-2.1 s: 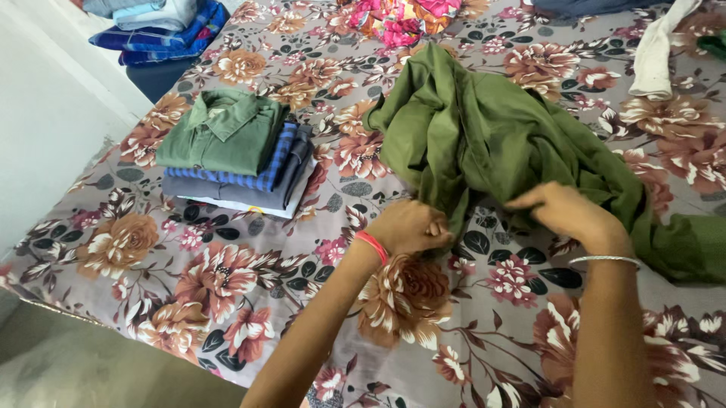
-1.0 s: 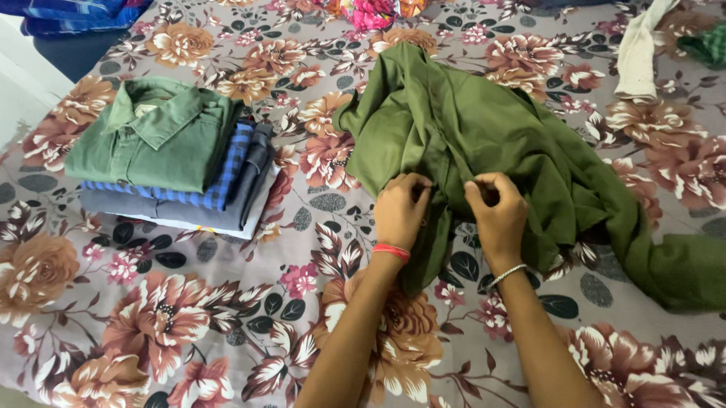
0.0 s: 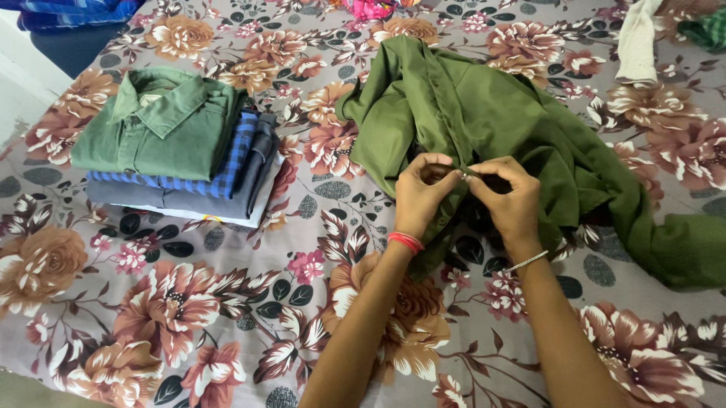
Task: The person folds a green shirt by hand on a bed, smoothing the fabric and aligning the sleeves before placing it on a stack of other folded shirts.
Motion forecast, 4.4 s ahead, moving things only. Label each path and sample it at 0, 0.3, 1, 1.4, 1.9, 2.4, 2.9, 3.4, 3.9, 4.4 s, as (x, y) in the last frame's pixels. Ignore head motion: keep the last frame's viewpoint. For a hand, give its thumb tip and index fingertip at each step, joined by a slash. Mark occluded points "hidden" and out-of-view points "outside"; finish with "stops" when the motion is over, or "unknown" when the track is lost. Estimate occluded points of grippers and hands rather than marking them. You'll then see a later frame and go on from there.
left hand: (456, 174)/(448, 163) (457, 171)/(444, 162) (463, 181)/(467, 165) (415, 162)/(428, 146) (441, 202)/(433, 198) (439, 217)/(438, 210) (454, 189)/(459, 182) (455, 182)/(441, 171) (463, 188)/(478, 165) (463, 186)/(458, 175)
right hand: (470, 179)/(474, 168) (462, 182)/(472, 168) (469, 180)/(477, 171) (477, 187)/(473, 170) (502, 177)/(500, 176) (489, 185)/(491, 179) (471, 189)/(478, 179) (464, 195)/(474, 180) (477, 186)/(482, 174) (471, 182)/(478, 176)

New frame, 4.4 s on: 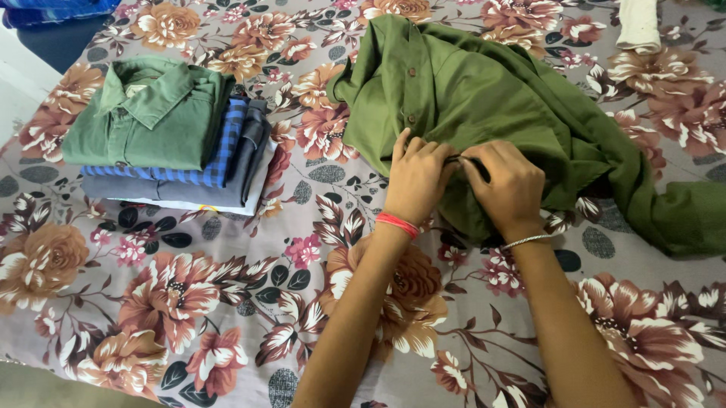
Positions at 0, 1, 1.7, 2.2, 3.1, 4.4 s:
olive green long-sleeved shirt: (479, 113) (464, 132) (418, 138) (418, 154) outside (616, 113)
left hand: (456, 164)/(452, 154) (368, 123)/(413, 133) (373, 113)/(322, 79) (375, 131)/(358, 131) outside (450, 171)/(450, 163)
right hand: (464, 160)/(471, 153) (396, 191)/(393, 167) (478, 210)/(478, 185) (449, 217)/(447, 183) outside outside

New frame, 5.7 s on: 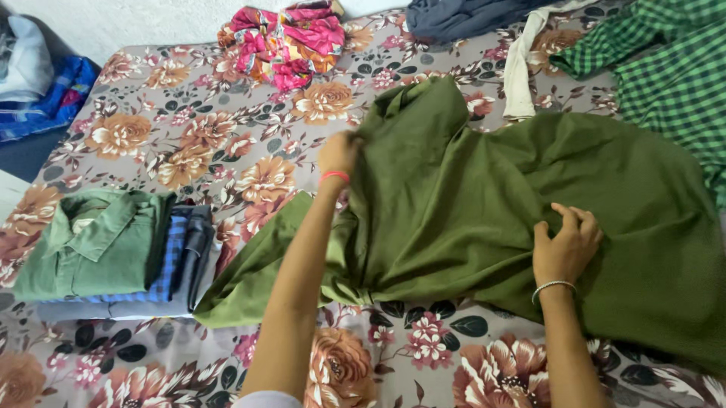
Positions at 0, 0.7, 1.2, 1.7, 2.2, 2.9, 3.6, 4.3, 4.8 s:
olive green long-sleeved shirt: (499, 215) (439, 227) (436, 259) (436, 251) (432, 247) (442, 234) (434, 215) (433, 243) (468, 150)
left hand: (361, 142)/(351, 141) (320, 274)/(301, 254) (260, 329)/(244, 307) (328, 313)/(332, 300) (321, 333)/(328, 319) (327, 280)/(324, 271) (328, 278)/(321, 271) (316, 320)/(329, 304) (320, 97)/(322, 91)
right hand: (544, 224)/(554, 211) (532, 248)/(533, 242) (545, 294)/(542, 285) (653, 362)/(646, 357) (613, 336)/(610, 326) (620, 366)/(684, 322) (596, 251)/(619, 243) (647, 320)/(670, 311) (649, 91)/(644, 89)

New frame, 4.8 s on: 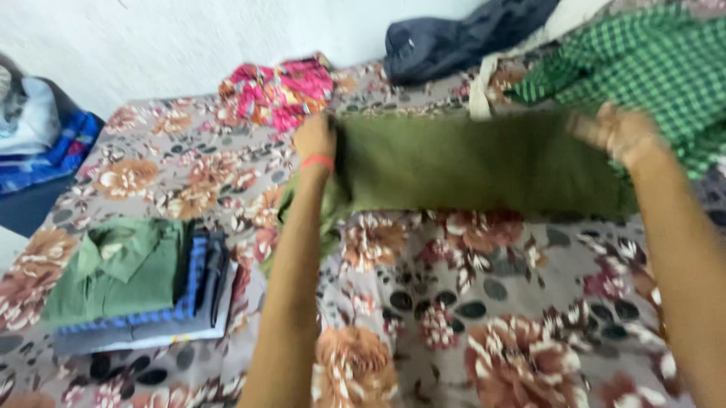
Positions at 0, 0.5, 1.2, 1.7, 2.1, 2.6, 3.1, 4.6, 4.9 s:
olive green long-sleeved shirt: (459, 161) (487, 104) (468, 235) (468, 252) (471, 238) (464, 216) (473, 221) (468, 208) (458, 207)
left hand: (328, 122)/(330, 117) (306, 157)/(330, 134) (351, 334)/(365, 309) (373, 354)/(376, 323) (281, 282)/(278, 261) (333, 258)/(323, 234) (318, 228)/(317, 203) (371, 128)/(361, 125) (328, 121)/(322, 121)
right hand: (600, 105)/(597, 104) (679, 110)/(679, 111) (703, 303)/(725, 288) (591, 297)/(593, 289) (539, 257)/(540, 252) (399, 259)/(403, 237) (403, 261)/(404, 242) (534, 138)/(539, 124) (551, 137)/(561, 135)

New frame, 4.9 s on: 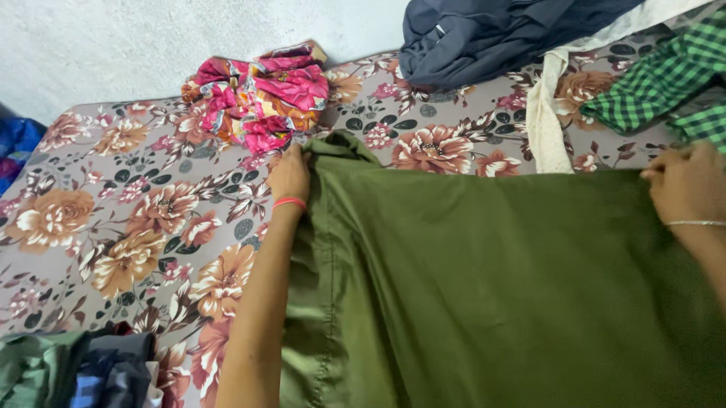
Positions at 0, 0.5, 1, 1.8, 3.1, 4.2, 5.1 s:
olive green long-sleeved shirt: (499, 289) (495, 303) (494, 291) (517, 330) outside (479, 336) (486, 338)
left hand: (307, 154)/(300, 154) (309, 184)/(295, 161) (413, 193)/(406, 179) (497, 262)/(483, 218) outside (229, 278)/(242, 287) (192, 273)/(208, 271)
right hand: (643, 181)/(658, 179) (677, 157)/(678, 157) (644, 149)/(660, 153) (678, 225)/outside outside (430, 385)/(451, 342) (427, 385)/(446, 342)

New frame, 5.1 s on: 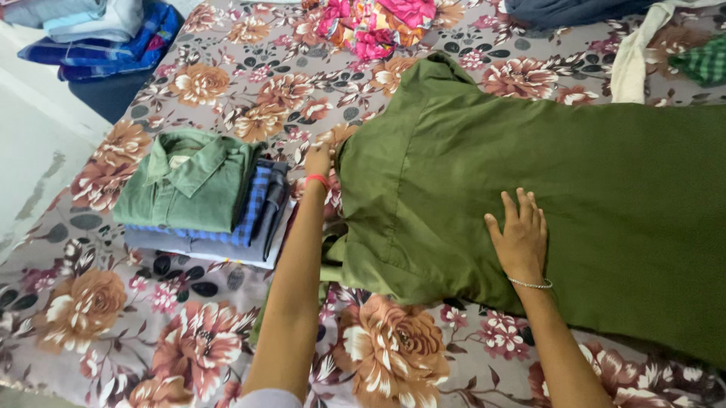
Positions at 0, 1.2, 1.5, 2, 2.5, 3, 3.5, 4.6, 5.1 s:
olive green long-sleeved shirt: (533, 204) (552, 235) (549, 228) (555, 198) (553, 181) (561, 177) (566, 178) (514, 199) (507, 200)
left hand: (328, 137)/(333, 142) (457, 315)/(472, 291) (428, 296)/(443, 280) (435, 245)/(439, 234) (452, 202)/(454, 197) (574, 259)/(583, 221) (572, 260)/(587, 223) (340, 262)/(325, 233) (336, 206)/(355, 207)
right hand: (488, 216)/(507, 194) (678, 384)/(693, 344) outside outside outside outside (663, 274)/(675, 238) (439, 304)/(433, 279) (390, 232)/(379, 203)

